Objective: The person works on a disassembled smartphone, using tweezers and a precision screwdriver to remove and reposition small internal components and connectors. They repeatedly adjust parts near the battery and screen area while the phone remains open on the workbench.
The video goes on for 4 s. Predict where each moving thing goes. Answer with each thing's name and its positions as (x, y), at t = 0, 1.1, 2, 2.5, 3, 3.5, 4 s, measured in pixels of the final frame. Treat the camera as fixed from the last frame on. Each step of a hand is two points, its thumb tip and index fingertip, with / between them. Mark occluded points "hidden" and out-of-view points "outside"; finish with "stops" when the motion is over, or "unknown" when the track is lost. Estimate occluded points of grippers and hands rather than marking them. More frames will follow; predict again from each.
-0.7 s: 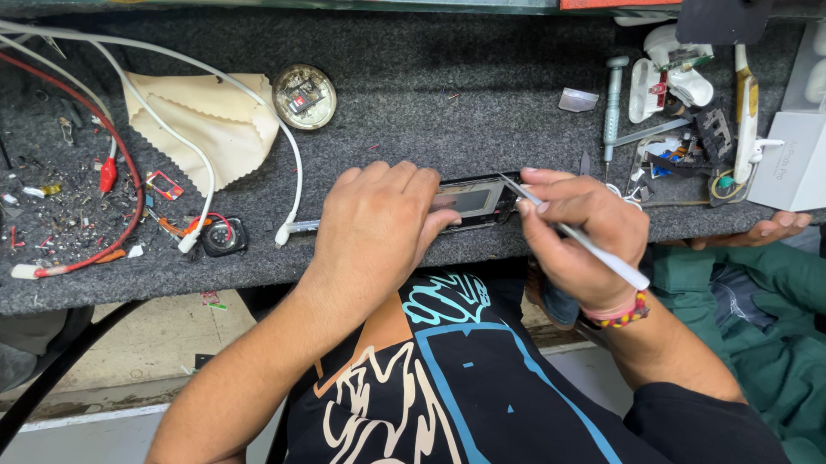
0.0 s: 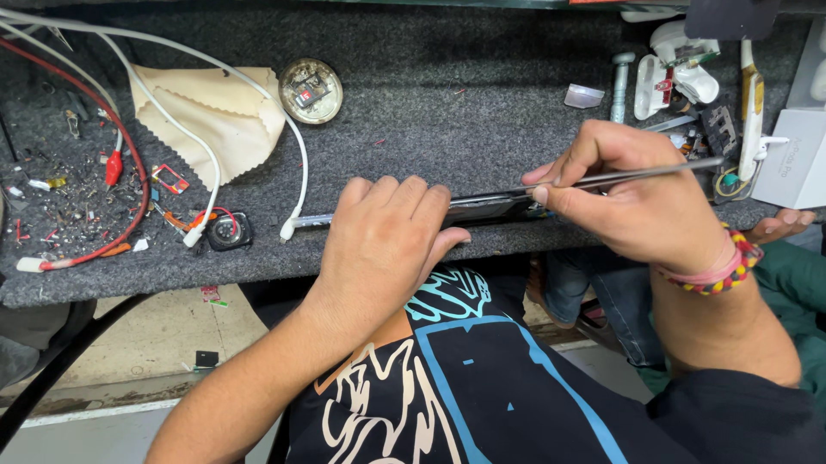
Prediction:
black disassembled smartphone: (462, 208) (453, 238) (442, 247) (424, 247) (406, 246) (387, 246) (387, 246)
metal tweezers: (622, 177) (614, 193) (604, 199) (594, 191) (621, 154) (607, 193) (622, 238)
left hand: (464, 241)/(441, 204) (484, 259)/(483, 234) (499, 253)/(498, 193) (596, 253)/(585, 104) (582, 196)/(602, 183) (588, 221)/(606, 216) (599, 220)/(624, 204)
right hand: (545, 193)/(571, 192) (533, 221)/(562, 216) (524, 231)/(548, 207) (528, 216)/(559, 178) (518, 212)/(521, 166) (614, 147)/(612, 133) (640, 283)/(596, 226)

